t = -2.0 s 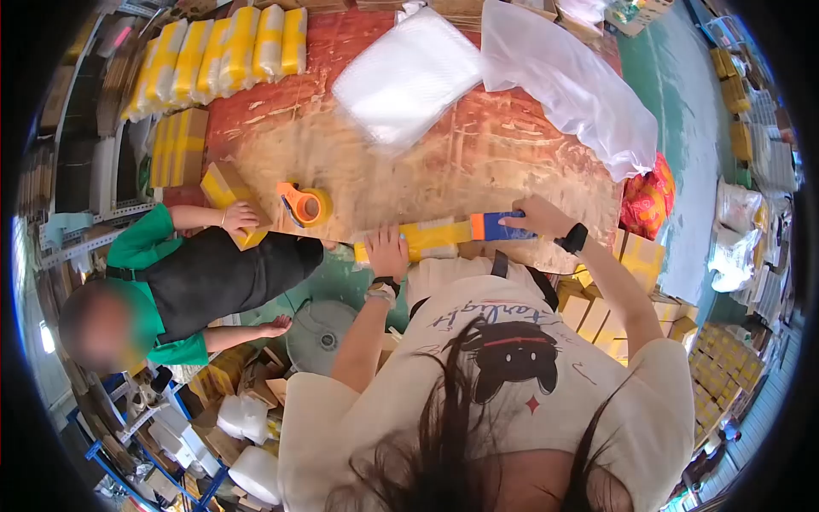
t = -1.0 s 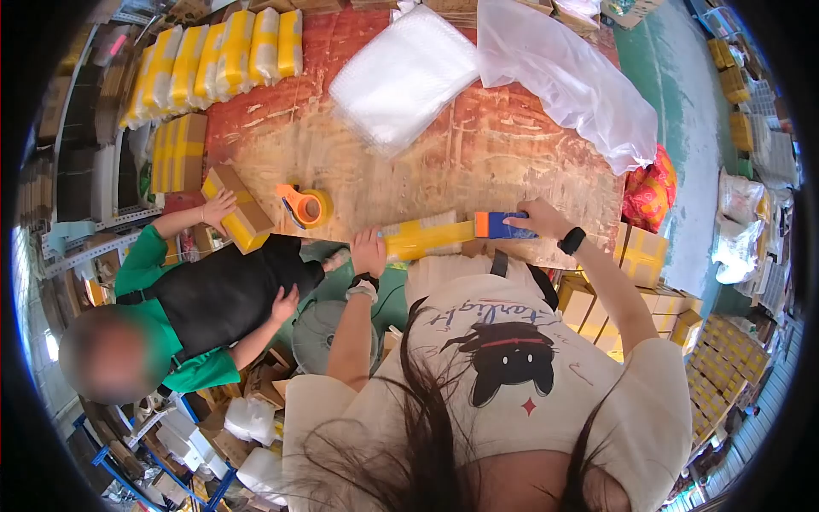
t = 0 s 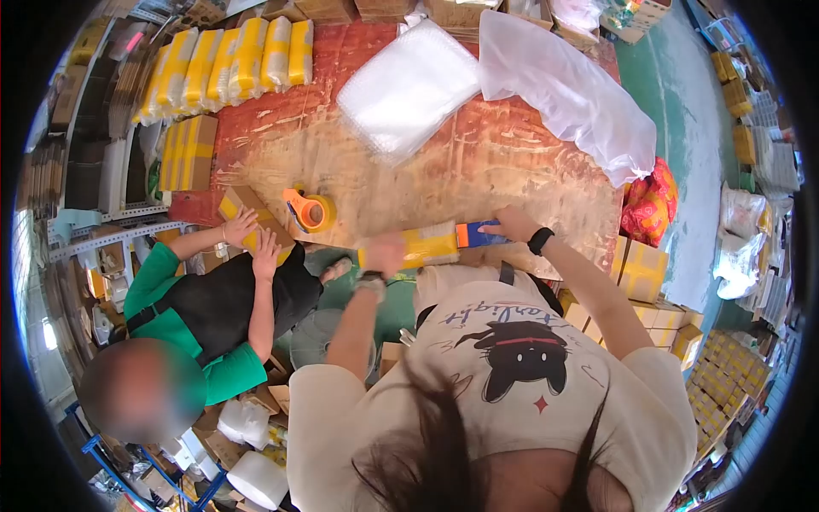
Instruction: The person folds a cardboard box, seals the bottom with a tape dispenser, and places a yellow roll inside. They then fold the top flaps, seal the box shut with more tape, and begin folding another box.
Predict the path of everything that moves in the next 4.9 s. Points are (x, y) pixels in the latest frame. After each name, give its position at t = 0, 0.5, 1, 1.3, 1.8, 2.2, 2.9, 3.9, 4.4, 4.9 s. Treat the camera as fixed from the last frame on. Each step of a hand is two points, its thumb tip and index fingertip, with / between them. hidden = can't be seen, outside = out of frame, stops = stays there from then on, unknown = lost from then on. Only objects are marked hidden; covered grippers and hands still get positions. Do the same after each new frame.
yellow roll in bubble wrap: (412, 247) (405, 248) (404, 247) (405, 233) (412, 233) (427, 223) (215, 57) (239, 50) stops
blue and orange tape dispenser: (481, 234) (473, 238) (518, 197) (535, 200) stops
left hand: (399, 247)/(396, 235) (450, 261)/(439, 222) (445, 258)/(435, 223) (428, 257)/(396, 222) (424, 250)/(397, 229) (416, 210)/(445, 210) (223, 67)/(190, 72) (427, 209)/(427, 207) (624, 219)/(621, 215) outside
right hand: (482, 231)/(499, 224) (478, 254)/(496, 242) (505, 211)/(520, 205) (528, 213)/(545, 204) (403, 254)/(391, 214) (427, 233)/(421, 199) (447, 141)/(447, 132) (500, 181)/(511, 198) (592, 306)/(585, 310) (579, 276)/(579, 286)

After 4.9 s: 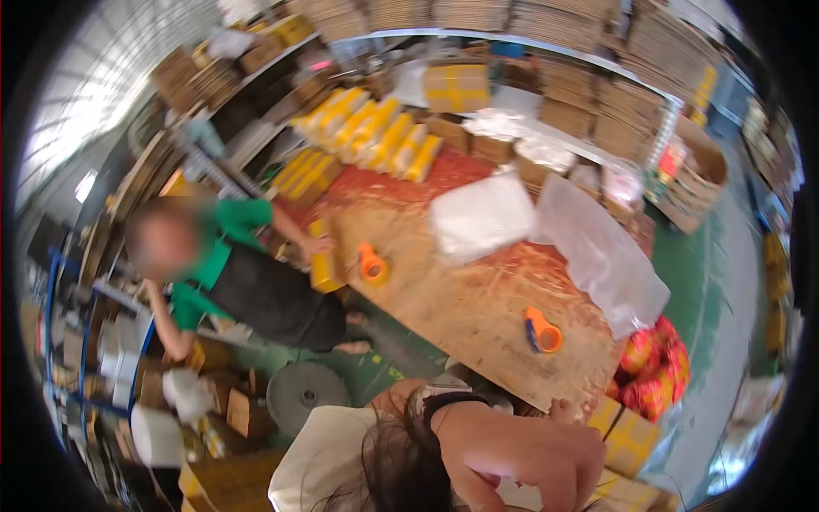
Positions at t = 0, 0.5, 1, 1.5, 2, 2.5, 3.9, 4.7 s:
brown cardboard box: hidden hidden hidden (296, 86) (291, 87) (286, 73) (361, 221) (472, 282)
flat brown cardboard box blank: hidden hidden hidden hidden hidden (287, 72) hidden (358, 225)
left hand: outside (439, 242)/(440, 237) (302, 78)/(285, 75) (303, 91)/(288, 90) (296, 90)/(292, 95) (275, 85)/(274, 85) (376, 283)/(361, 281) (340, 235)/(316, 234)
right hand: (556, 399)/(552, 410) (503, 300)/(503, 304) (501, 338)/(500, 348) (477, 301)/(474, 308) (471, 275)/(465, 285) (473, 265)/(468, 275) (394, 223)/(407, 228) (503, 314)/(504, 313)

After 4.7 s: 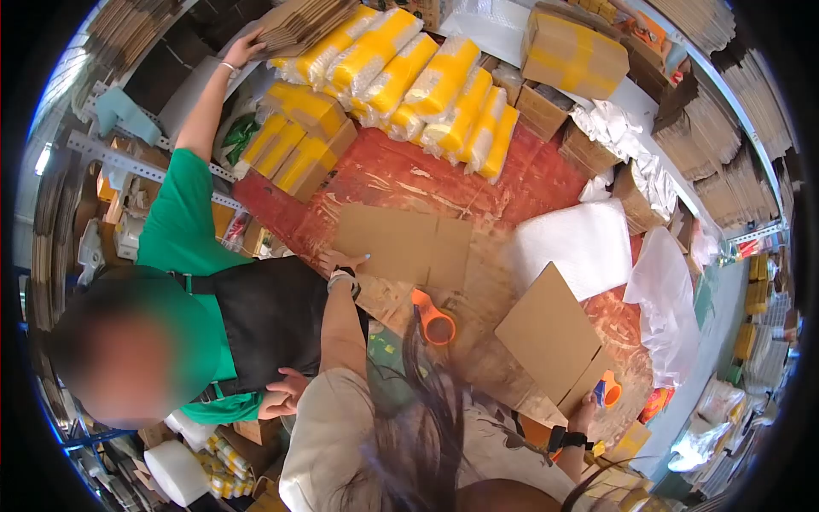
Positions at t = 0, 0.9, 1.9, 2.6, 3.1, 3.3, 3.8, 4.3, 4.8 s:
brown cardboard box: (554, 338) (560, 336) (607, 404) (585, 397) (581, 393) (581, 388) (587, 384) (579, 398) (567, 408)
flat brown cardboard box blank: (402, 246) (435, 227) (623, 380) stops
left hand: (371, 256)/(328, 249) (384, 244)/(377, 236) (612, 396)/(586, 367) (580, 400)/(565, 374) (558, 404)/(554, 392) (556, 403)/(558, 381) (561, 387)/(572, 365) (561, 379)/(568, 362) (524, 379)/(513, 358)
right hand: (590, 390)/(588, 385) (601, 393)/(600, 388) (603, 445)/(611, 433) (596, 417)/(594, 393) (614, 391)/(610, 383) (610, 386)/(617, 372) (590, 392)/(622, 377) (609, 394)/(626, 376) (619, 411)/(615, 393)

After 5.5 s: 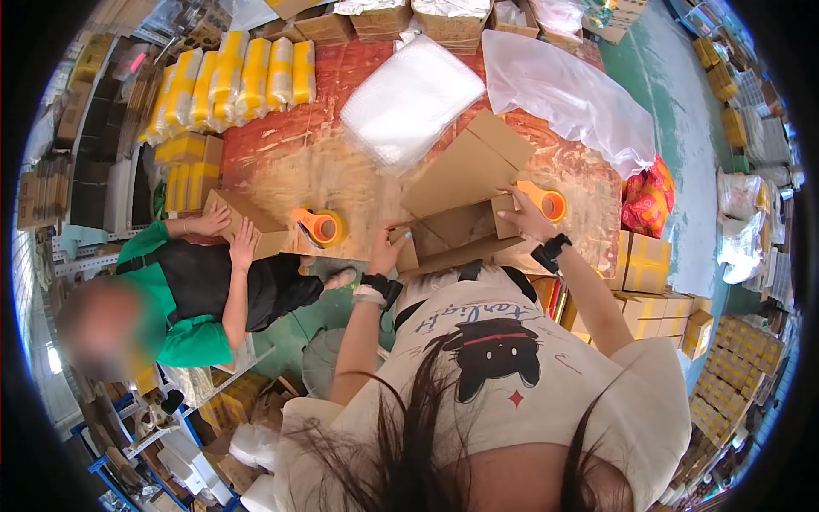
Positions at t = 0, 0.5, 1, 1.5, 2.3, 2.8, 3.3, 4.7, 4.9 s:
blue and orange tape dispenser: (545, 202) (545, 202) (545, 202) (545, 202) (545, 202) (538, 201) (535, 198) (464, 201) (439, 199)
brown cardboard box: (457, 234) (457, 246) (455, 243) (454, 243) (451, 235) (458, 229) (457, 228) (430, 217) (439, 222)
left hand: (407, 236)/(404, 221) (396, 248)/(403, 236) (390, 237)/(397, 229) (411, 282)/(408, 246) (404, 230)/(396, 220) (419, 215)/(420, 191) (417, 215)/(421, 194) (417, 209)/(368, 205) (419, 209)/(375, 211)
right hand: (501, 216)/(501, 190) (522, 201)/(504, 203) (507, 205)/(498, 202) (505, 229)/(501, 213) (495, 242)/(493, 215) (529, 210)/(544, 194) (540, 193)/(539, 211) (469, 182)/(468, 200) (433, 167)/(432, 186)

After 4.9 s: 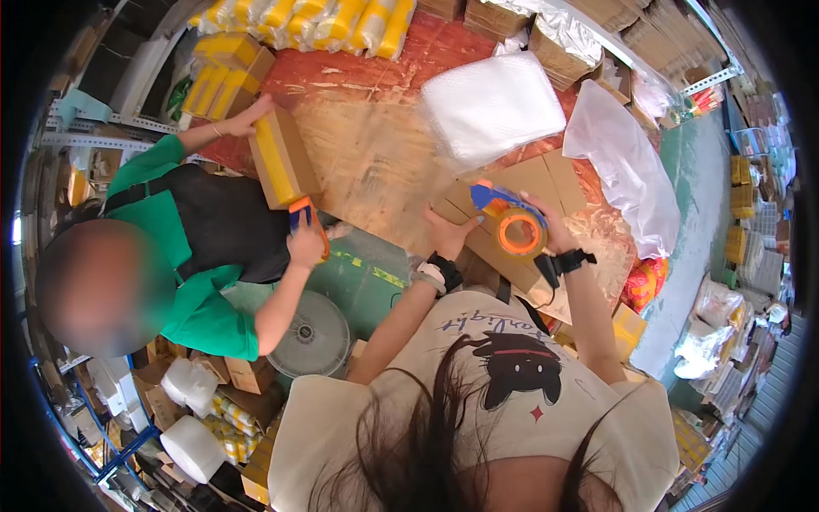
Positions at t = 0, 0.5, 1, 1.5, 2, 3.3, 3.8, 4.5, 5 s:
blue and orange tape dispenser: (512, 220) (499, 219) (513, 225) (531, 239) (552, 254) (601, 280) (578, 254) (605, 266) (593, 242)
brown cardboard box: (486, 236) (491, 255) (491, 255) (491, 255) (491, 255) (491, 255) (491, 255) (480, 234) (494, 241)
left hand: (479, 218)/(430, 200) (424, 190)/(430, 201) (461, 199)/(462, 215) (471, 211)/(467, 225) (498, 220)/(489, 229) (514, 198)/(507, 208) (594, 233)/(584, 228) (611, 239)/(605, 234) (561, 207)/(550, 211)
right hand: (528, 192)/(518, 208) (519, 203)/(509, 212) (524, 226)/(521, 223) (547, 240)/(536, 231) (572, 261)/(560, 254) (623, 276)/(613, 278) (571, 261)/(569, 258) (505, 269)/(514, 257) (504, 266)/(509, 241)

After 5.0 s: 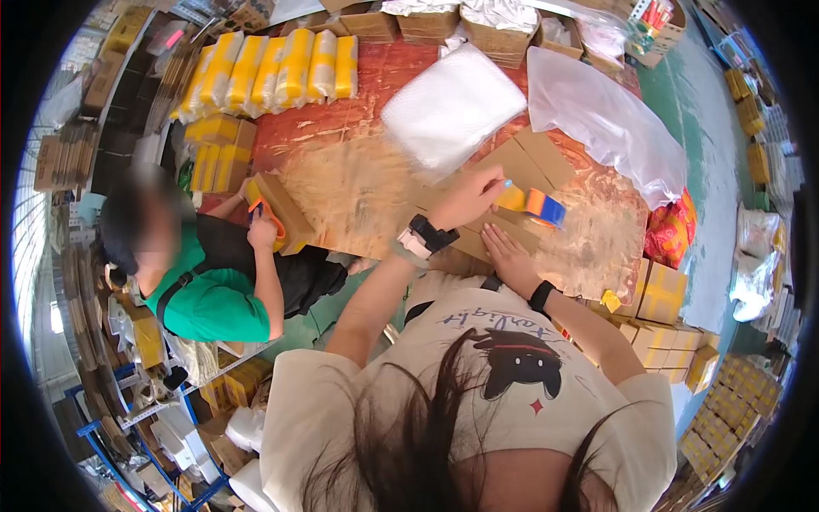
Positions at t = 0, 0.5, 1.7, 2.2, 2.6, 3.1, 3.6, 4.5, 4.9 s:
blue and orange tape dispenser: (545, 207) hidden (592, 261) (575, 243) (571, 239) (562, 237) (578, 222) (575, 233) (512, 195)
brown cardboard box: (481, 236) (454, 218) (479, 250) (468, 252) (465, 252) (469, 238) (479, 229) (510, 245) (516, 244)
left hand: (507, 183)/(498, 191) (593, 196)/(586, 194) (558, 204)/(544, 211) (496, 194)/(482, 201) (477, 202)/(463, 208) (432, 193)/(426, 206) (469, 209)/(460, 219) (447, 227)/(443, 237) (446, 209)/(445, 221)
right hand: (489, 258)/(486, 232) (488, 262)/(493, 253) (494, 256)/(485, 232) (488, 255)/(482, 230) (483, 251)/(480, 233) (487, 257)/(480, 234) (477, 235)/(471, 208) (529, 271)/(521, 246) (525, 267)/(519, 241)

